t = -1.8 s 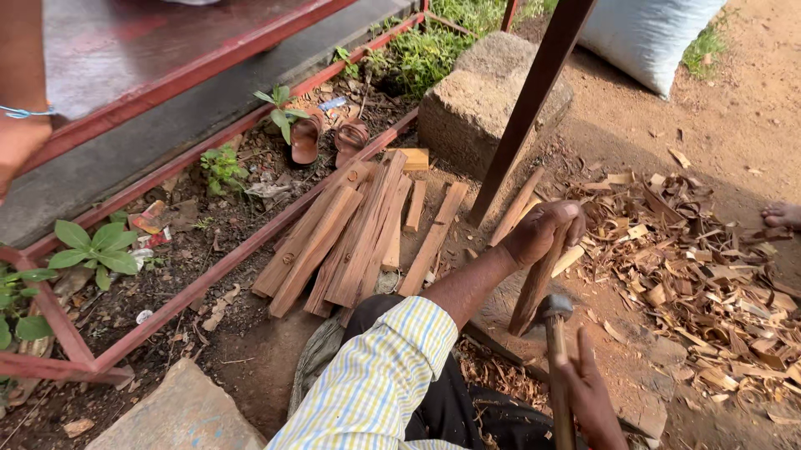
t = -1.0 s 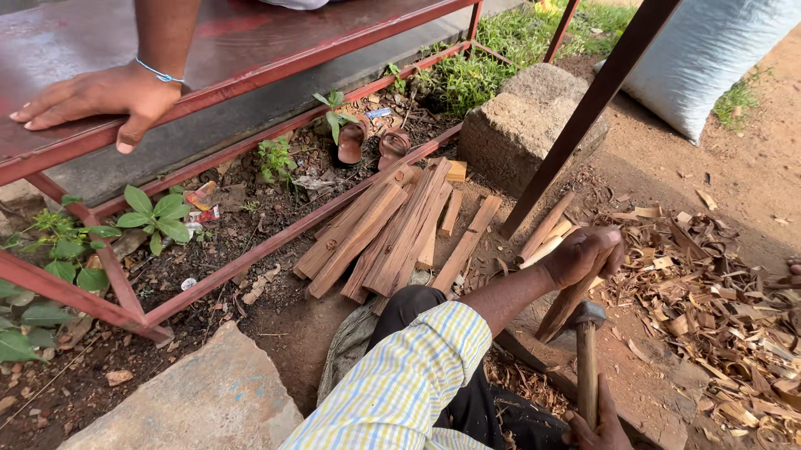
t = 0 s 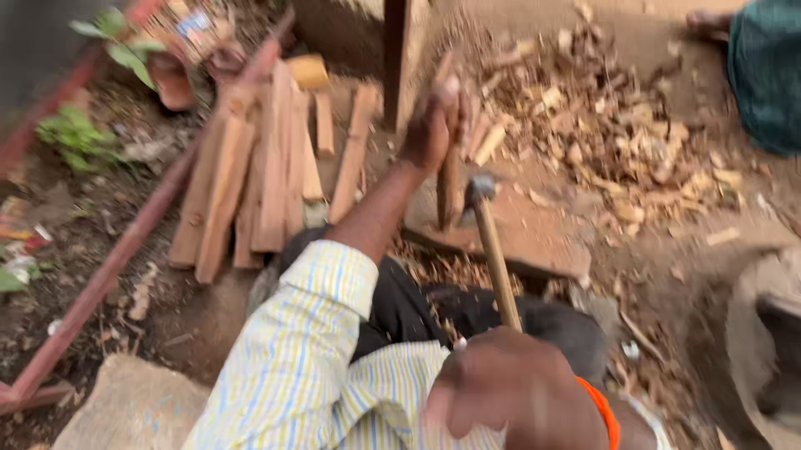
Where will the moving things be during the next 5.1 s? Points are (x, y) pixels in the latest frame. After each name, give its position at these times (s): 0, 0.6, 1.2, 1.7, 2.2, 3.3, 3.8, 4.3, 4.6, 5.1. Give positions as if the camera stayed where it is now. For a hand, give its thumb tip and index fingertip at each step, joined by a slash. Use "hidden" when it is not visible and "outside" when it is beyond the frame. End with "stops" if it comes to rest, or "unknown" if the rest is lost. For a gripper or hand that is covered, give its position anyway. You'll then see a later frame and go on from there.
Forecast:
small adze with wooden handle: (493, 250) (521, 282) (561, 261) (584, 239) (578, 243) (552, 262) (546, 255) (541, 249) (535, 277) (628, 256)
tapered wooden stick: (449, 175) (479, 194) (496, 184) (497, 184) (496, 188) (524, 211) (495, 201) (501, 207) (495, 192) (511, 184)
left hand: (462, 91)/(472, 99) (485, 117)/(504, 122) (510, 126)/(514, 153) (522, 123)/(521, 150) (525, 125)/(524, 150) (557, 136)/(559, 164) (548, 122)/(542, 151) (539, 125)/(545, 147) (505, 121)/(517, 138) (536, 130)/(534, 153)
right hand: outside/(499, 372) (514, 320)/(544, 275) (549, 311)/(572, 254) (557, 293)/(596, 230) (557, 286)/(598, 225) (487, 258)/(501, 211) unknown

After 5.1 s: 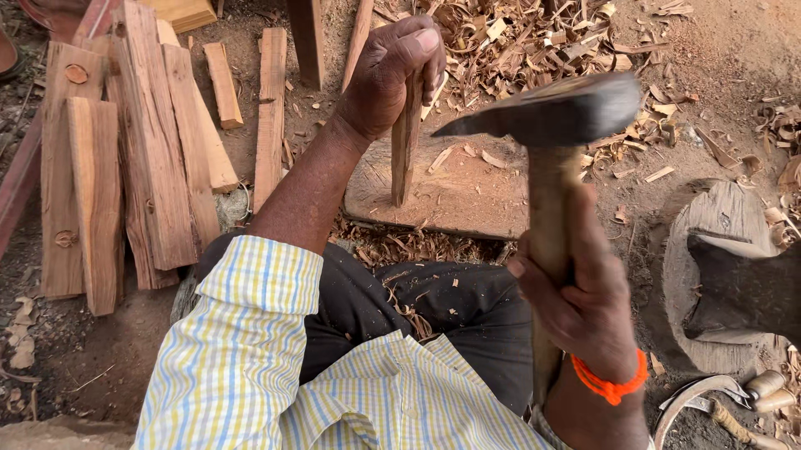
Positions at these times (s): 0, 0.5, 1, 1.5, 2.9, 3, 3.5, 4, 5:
small adze with wooden handle: (552, 212) (534, 203) (511, 208) (513, 211) (462, 223) (493, 206) (445, 223) (445, 227) (442, 239)
left hand: (427, 46)/(429, 78) (414, 26)/(418, 63) (409, 24)/(412, 66) (406, 32)/(414, 78) (439, 31)/(436, 49) (439, 31)/(435, 53) (433, 22)/(426, 47) (420, 22)/(417, 43) (404, 10)/(401, 40)
right hand: (507, 263)/(548, 195) (505, 251)/(554, 180) (483, 254)/(507, 187) (494, 252)/(529, 185) (453, 246)/(465, 177) (475, 245)/(501, 175) (444, 252)/(446, 196) (433, 254)/(453, 190) unknown

